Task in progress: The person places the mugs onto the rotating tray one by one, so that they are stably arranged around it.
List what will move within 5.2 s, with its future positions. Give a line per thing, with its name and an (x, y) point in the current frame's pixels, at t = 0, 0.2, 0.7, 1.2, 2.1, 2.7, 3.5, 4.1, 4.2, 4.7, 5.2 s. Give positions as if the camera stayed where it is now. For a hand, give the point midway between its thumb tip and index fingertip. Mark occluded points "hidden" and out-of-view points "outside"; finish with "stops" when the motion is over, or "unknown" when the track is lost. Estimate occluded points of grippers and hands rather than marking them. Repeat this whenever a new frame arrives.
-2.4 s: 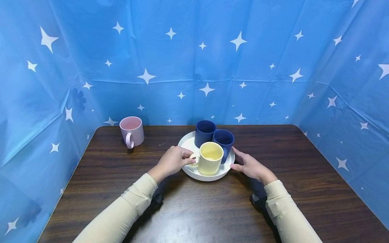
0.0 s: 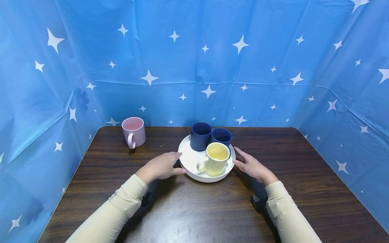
yellow mug: (217, 159) (218, 159) (221, 157) (221, 155) (222, 154) (222, 152) (223, 150) stops
left hand: (180, 158) (181, 160) (183, 163) (177, 155) (178, 162) (181, 166) (187, 173) (190, 176) stops

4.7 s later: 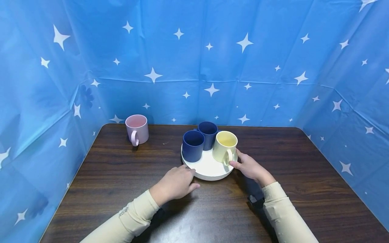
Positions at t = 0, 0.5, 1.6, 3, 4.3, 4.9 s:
pink mug: (137, 130) (137, 130) (137, 130) (137, 129) (140, 126) (145, 124)
left hand: (193, 175) (194, 175) (139, 140) (135, 136) (136, 133) (139, 132)

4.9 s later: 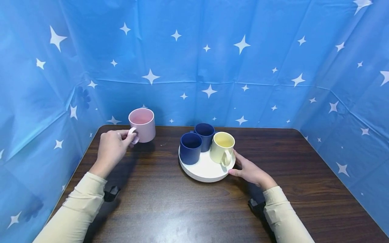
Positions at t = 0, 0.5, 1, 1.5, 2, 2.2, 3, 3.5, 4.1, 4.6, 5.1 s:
pink mug: (142, 126) (144, 126) (149, 127) (157, 130) (166, 136) (169, 138) (183, 145) (191, 149) (198, 154) (202, 154) (205, 155)
left hand: (136, 133) (136, 133) (140, 134) (144, 137) (151, 141) (154, 142) (167, 149) (174, 153) (180, 157) (184, 156) (188, 156)

